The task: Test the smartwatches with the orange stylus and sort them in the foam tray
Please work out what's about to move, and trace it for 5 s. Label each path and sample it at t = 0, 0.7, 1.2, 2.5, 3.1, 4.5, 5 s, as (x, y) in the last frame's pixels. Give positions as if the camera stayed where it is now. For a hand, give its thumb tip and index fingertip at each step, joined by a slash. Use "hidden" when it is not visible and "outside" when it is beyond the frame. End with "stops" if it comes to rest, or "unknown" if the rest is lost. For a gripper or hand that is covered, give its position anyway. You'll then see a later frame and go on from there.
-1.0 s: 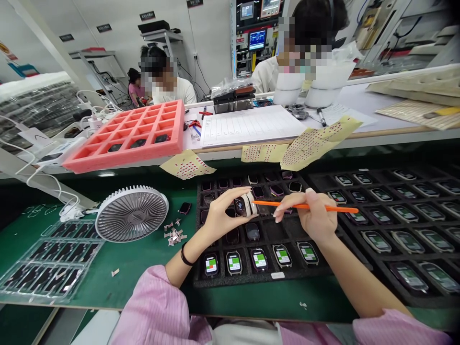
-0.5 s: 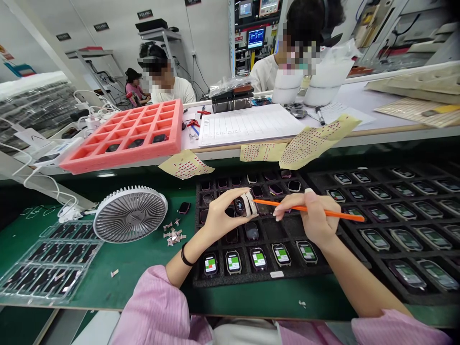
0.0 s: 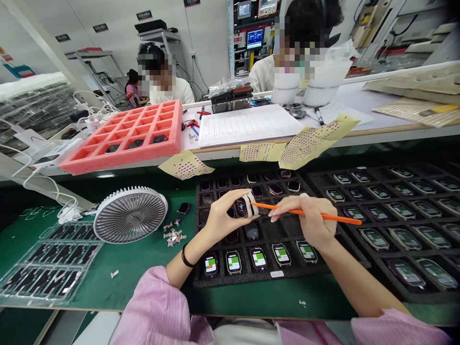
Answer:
orange stylus: (307, 213) (305, 211) (267, 197) (328, 221) (245, 257) (243, 214) (247, 191)
cream smartwatch: (244, 206) (244, 206) (243, 201) (273, 223) (272, 229) stops
cream smartwatch: (252, 203) (252, 204) (250, 198) (299, 226) (293, 230) stops
purple smartwatch: (210, 265) (210, 265) (210, 265) (210, 265) (211, 265) (194, 219) (214, 183)
cream smartwatch: (234, 262) (234, 262) (234, 262) (234, 262) (234, 264) (233, 217) (240, 193)
left hand: (257, 217)/(253, 193) (258, 217)/(254, 194) (255, 213)/(247, 189) (283, 234)/(274, 215) (207, 274)/(210, 259) (193, 235)/(194, 209) (220, 195)/(214, 172)
right hand: (302, 199)/(275, 217) (305, 196)/(277, 215) (247, 206)/(265, 204) (305, 221)/(322, 227) (236, 260)/(241, 268) (227, 234)/(225, 207) (238, 203)/(234, 186)

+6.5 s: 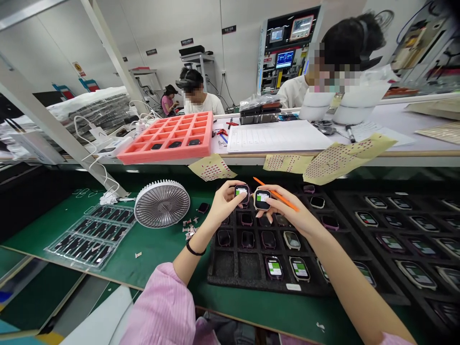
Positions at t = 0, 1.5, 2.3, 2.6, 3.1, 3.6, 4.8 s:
orange stylus: (276, 195) (291, 192) (278, 192) (280, 192) stops
purple smartwatch: (241, 194) (248, 204) (246, 193) (247, 194) (247, 193) (246, 197) (247, 198)
cream smartwatch: (262, 199) (281, 199) (265, 194) (267, 197) (266, 196) (269, 198) (274, 200)
left hand: (249, 193)/(245, 185) (248, 224)/(249, 191) (250, 193)/(249, 184) (248, 190)/(250, 186) (249, 194)/(249, 184) stops
right hand: (266, 198)/(258, 189) (281, 213)/(274, 189) (266, 200)/(261, 188) (265, 196)/(262, 189) (267, 197)/(262, 188) (268, 192)/(264, 189) (266, 193)/(267, 192)

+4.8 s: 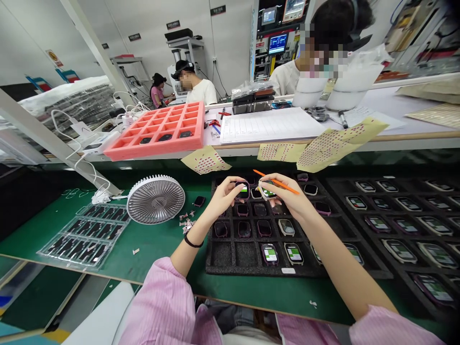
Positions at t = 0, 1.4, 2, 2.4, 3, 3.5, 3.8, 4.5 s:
orange stylus: (276, 182) (274, 181) (276, 180) (277, 180) (276, 180) (277, 180) (272, 182) (266, 187)
cream smartwatch: (267, 190) (263, 186) (264, 187) (265, 187) (264, 187) (265, 186) (260, 189) (251, 195)
left hand: (245, 185)/(245, 183) (239, 181)/(242, 181) (242, 182)/(242, 182) (247, 190)/(243, 182) (238, 179)/(234, 183) (240, 182)/(238, 174) (244, 187)/(242, 176) (255, 206)/(254, 188)
right hand: (260, 184)/(261, 183) (259, 189)/(258, 179) (262, 186)/(259, 179) (262, 185)/(260, 178) (262, 185)/(259, 179) (263, 183)/(260, 177) (260, 183)/(254, 179) (255, 187)/(248, 182)

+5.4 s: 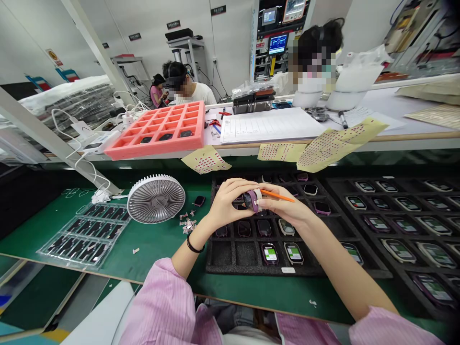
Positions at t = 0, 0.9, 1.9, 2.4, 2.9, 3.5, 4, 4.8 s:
orange stylus: (277, 196) (313, 173) (322, 194) (315, 198) (312, 198) (281, 208) (270, 212) (298, 237)
purple smartwatch: (251, 200) (246, 195) (250, 197) (250, 199) (250, 199) (239, 187) (242, 195) (268, 233)
cream smartwatch: (258, 198) (253, 194) (257, 195) (257, 194) (258, 194) (246, 184) (249, 198) (282, 236)
left hand: (257, 207)/(261, 188) (253, 203)/(253, 185) (256, 207)/(256, 188) (257, 207)/(257, 187) (257, 208)/(258, 188) (252, 193)/(252, 186) (248, 188)/(258, 193) (280, 247)/(278, 225)
right hand: (256, 203)/(250, 191) (297, 173)/(283, 175) (295, 192)/(276, 199) (292, 196)/(274, 202) (287, 197)/(270, 205) (259, 199)/(268, 216) (254, 211)/(260, 222) (279, 228)/(293, 237)

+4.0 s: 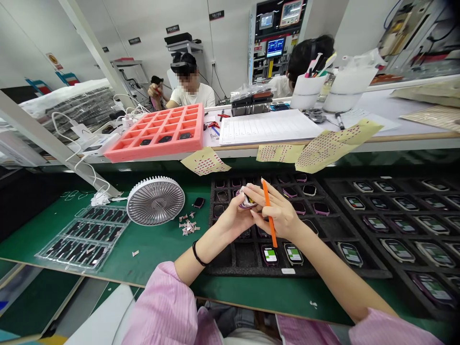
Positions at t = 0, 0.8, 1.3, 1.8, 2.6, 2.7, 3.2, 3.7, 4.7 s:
orange stylus: (270, 213) (298, 238) (354, 222) (314, 246) (319, 226) (314, 215) (281, 187) (273, 189) (273, 189)
purple smartwatch: (241, 196) (268, 235) (221, 253) (218, 257) stops
cream smartwatch: (248, 199) (286, 241) (338, 227) stops
purple smartwatch: (270, 255) (270, 255) (270, 255) (271, 255) (255, 202) (242, 188) (234, 185) (242, 190) (240, 192)
cream smartwatch: (293, 254) (293, 254) (293, 254) (296, 255) (302, 235) (296, 225) (262, 189) (257, 190) (257, 194)
left hand: (247, 190)/(257, 195) (279, 248)/(277, 227) (225, 265)/(227, 240) (273, 268)/(266, 249) (253, 196)/(262, 203) (236, 182)/(254, 187) (241, 196)/(235, 177) (249, 196)/(244, 179) (243, 187)/(243, 183)
right hand: (254, 212)/(259, 224) (279, 230)/(292, 238) (332, 213)/(350, 222) (301, 244)/(298, 243) (296, 219)/(288, 220) (290, 208)/(283, 210) (260, 196)/(257, 179) (256, 194)/(252, 181) (257, 192)/(250, 182)

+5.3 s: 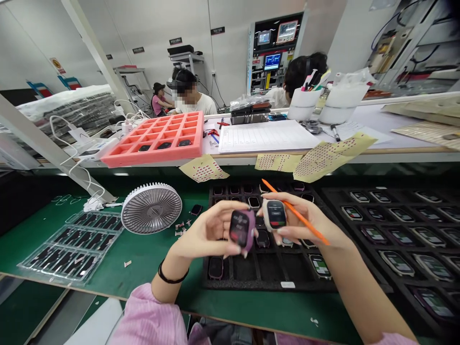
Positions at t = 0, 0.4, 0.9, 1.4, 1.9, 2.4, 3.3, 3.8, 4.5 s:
orange stylus: (295, 212) (301, 212) (274, 198) (273, 200) (273, 200) (272, 200) (274, 200) (271, 201) (276, 198)
purple smartwatch: (241, 228) (233, 246) (238, 199) stops
cream smartwatch: (275, 215) (284, 220) (258, 198) (257, 203) (257, 205) (258, 203) (259, 204) (257, 203) (264, 202)
left hand: (239, 255)/(246, 211) (222, 270)/(238, 221) (246, 206)/(243, 191) (242, 199)/(243, 191) (240, 197)/(243, 196) (244, 204)/(242, 191) (245, 204)/(241, 195) (242, 201)/(239, 194) (245, 207)/(243, 194)
right hand: (277, 232)/(260, 199) (289, 237)/(265, 202) (258, 205)/(251, 188) (256, 204)/(249, 193) (258, 200)/(248, 195) (256, 207)/(249, 193) (259, 199)/(249, 194) (256, 211)/(248, 193) (258, 199)/(255, 194)

